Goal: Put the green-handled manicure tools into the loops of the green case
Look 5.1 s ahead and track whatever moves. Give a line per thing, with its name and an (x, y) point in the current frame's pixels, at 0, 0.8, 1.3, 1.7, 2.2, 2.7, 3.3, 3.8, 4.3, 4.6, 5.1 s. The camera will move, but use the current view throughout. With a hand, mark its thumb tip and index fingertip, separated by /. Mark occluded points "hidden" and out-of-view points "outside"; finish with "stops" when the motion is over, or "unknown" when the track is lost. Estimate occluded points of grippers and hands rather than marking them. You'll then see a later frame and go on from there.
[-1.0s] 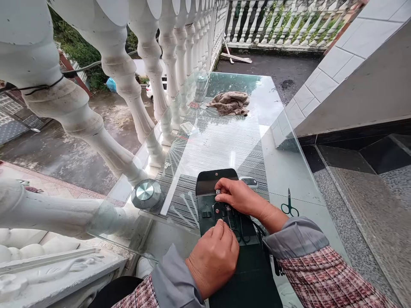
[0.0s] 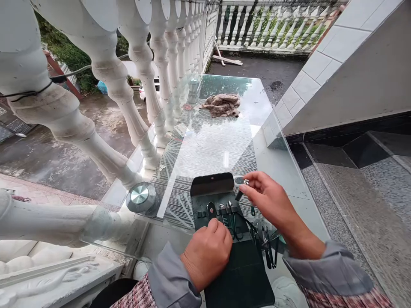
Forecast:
green manicure case: (228, 240) (226, 240) (223, 245) (225, 248) (224, 248) (223, 247) (225, 251) (224, 249) (223, 251) (225, 258) (225, 258)
small green nail clipper: (241, 191) (248, 213) (240, 211) (237, 214) (233, 216) (234, 228) stops
green-handled scissors: hidden hidden hidden (231, 256) hidden hidden (225, 259) (227, 257) (228, 254) (230, 253) (237, 270)
left hand: (223, 237)/(226, 232) (232, 246)/(229, 248) (244, 268)/(236, 267) (249, 302)/(246, 300) (248, 292)/(247, 290) (248, 289)/(248, 286) (255, 304)/(256, 295) (253, 293)/(258, 292) (257, 307)/(253, 291) (244, 291)/(246, 278) outside/(243, 304)
right hand: (239, 185)/(242, 180) (251, 207)/(251, 203) (245, 207)/(246, 203) (241, 210)/(237, 202) (236, 209)/(230, 204) (236, 211)/(230, 218) (250, 206)/(241, 206) (236, 252)/(234, 259) (237, 240)/(242, 252) (246, 255)/(240, 254) (255, 302)/(246, 295)

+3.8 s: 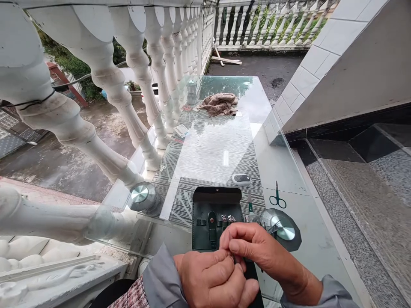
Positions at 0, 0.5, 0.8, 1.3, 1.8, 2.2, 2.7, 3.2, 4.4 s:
green manicure case: (222, 245) (221, 247) (222, 254) (222, 254) (222, 254) (222, 254) (222, 254) (222, 254) (224, 258)
green-handled scissors: (222, 251) (223, 248) (224, 246) (231, 263) (230, 266) (227, 262) (222, 254) (219, 244) (222, 240)
left hand: (245, 284)/(250, 283) (250, 298)/(246, 283) (237, 283)/(240, 271) (235, 304)/(237, 295) outside/(234, 302) (230, 294)/(216, 279) (218, 270)/(210, 271) (213, 257)/(205, 261) (214, 249)/(215, 244)
right hand: (227, 244)/(228, 252) (231, 234)/(236, 246) (240, 248)/(234, 247) (247, 293)/(238, 286) (245, 299)/(235, 299) (236, 291)/(228, 290) (226, 274)/(228, 288) (230, 262)/(221, 263) (229, 257)/(227, 265)

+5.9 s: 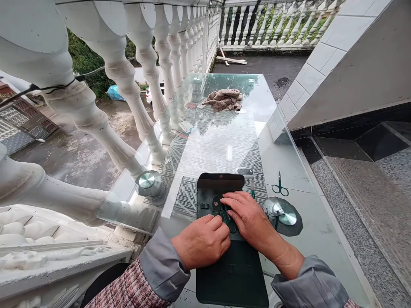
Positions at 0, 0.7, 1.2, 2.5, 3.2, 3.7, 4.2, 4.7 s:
small flat green-handled manicure tool: (253, 192) hidden hidden hidden (300, 177) (232, 217) (207, 201) (205, 205)
left hand: (229, 239)/(222, 241) (233, 246)/(236, 238) (234, 249)/(233, 242) (232, 255)/(233, 243) (233, 253)/(235, 242) (240, 235)/(231, 237) (203, 211)/(201, 220) (195, 215)/(195, 219)
right hand: (232, 209)/(220, 202) (248, 198)/(239, 189) (237, 206)/(225, 197) (270, 194)/(268, 196) (297, 183)/(307, 176) (233, 226)/(238, 217) (280, 192)/(278, 189) (285, 190)/(281, 190)

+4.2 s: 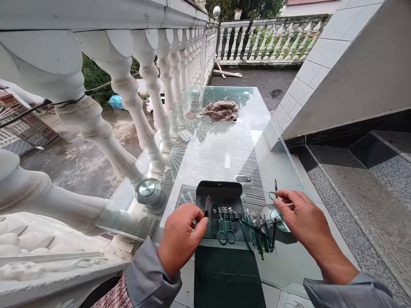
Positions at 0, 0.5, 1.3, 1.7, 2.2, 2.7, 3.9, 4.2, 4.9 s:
green-handled pointed scissors: (275, 192) (278, 195) (298, 202) (316, 210) (263, 212) (217, 243) (203, 233) (204, 228) (204, 229)
small flat green-handled manicure tool: (206, 208) (204, 212) (197, 214) (199, 218) (197, 224) hidden hidden hidden hidden
left hand: (202, 217)/(201, 227) (194, 222)/(194, 226) (187, 223)/(188, 226) (189, 229)/(191, 234) (190, 235)/(196, 237) (191, 233)/(195, 236) (195, 232)/(198, 232) stops
right hand: (276, 199)/(275, 196) (281, 197)/(277, 197) (305, 204)/(303, 200) (318, 211)/(314, 202) (266, 220)/(262, 214) (223, 264)/(211, 251) (208, 254)/(199, 240) (206, 250)/(203, 234) (209, 239)/(208, 225)

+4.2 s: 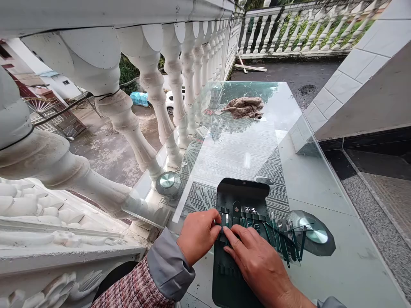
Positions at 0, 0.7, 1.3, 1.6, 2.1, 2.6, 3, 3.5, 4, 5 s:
green-handled pointed scissors: (227, 224) (226, 225) (225, 221) (225, 221) (226, 219) (227, 217) (228, 216) (228, 216) (237, 221) (237, 221)
small flat green-handled manicure tool: hidden hidden hidden hidden hidden (222, 215) (223, 211) (224, 207) (227, 208) (227, 208)
left hand: (216, 227)/(220, 226) (218, 229)/(220, 226) (220, 235)/(220, 229) (220, 236)/(219, 231) (222, 235)/(219, 227) (219, 228)/(222, 229) (220, 224)/(224, 224) (218, 224)/(220, 223) (223, 235)/(224, 226) (251, 248)/(246, 246)
right hand: (229, 245)/(224, 229) (231, 235)/(231, 221) (233, 233)/(231, 234) (234, 233)/(231, 234) (233, 233)/(230, 234) (233, 232)/(230, 236) (232, 233)/(231, 238) (233, 232)/(229, 234) (291, 218)/(290, 211) (326, 247)/(319, 244)

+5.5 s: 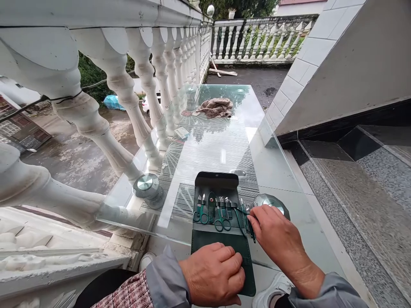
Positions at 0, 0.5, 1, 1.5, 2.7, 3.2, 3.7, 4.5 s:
green manicure case: (220, 232) (219, 231) (219, 232) (216, 228) (214, 226) stops
bunch of thin green manicure tools: (248, 222) (243, 213) (245, 223) (248, 223) (244, 212) stops
left hand: (246, 307)/(241, 274) (243, 301)/(240, 273) (243, 297)/(245, 271) (237, 290)/(241, 264) (243, 284)/(234, 245) (238, 264)/(230, 231) (237, 266)/(231, 233) (238, 268)/(232, 235)
right hand: (251, 214)/(253, 220) (244, 214)/(242, 220) (244, 212)/(242, 212) (255, 214)/(240, 209) (246, 225)/(252, 228) (246, 218)/(245, 225) (243, 217)/(241, 219) (228, 202)/(216, 193)

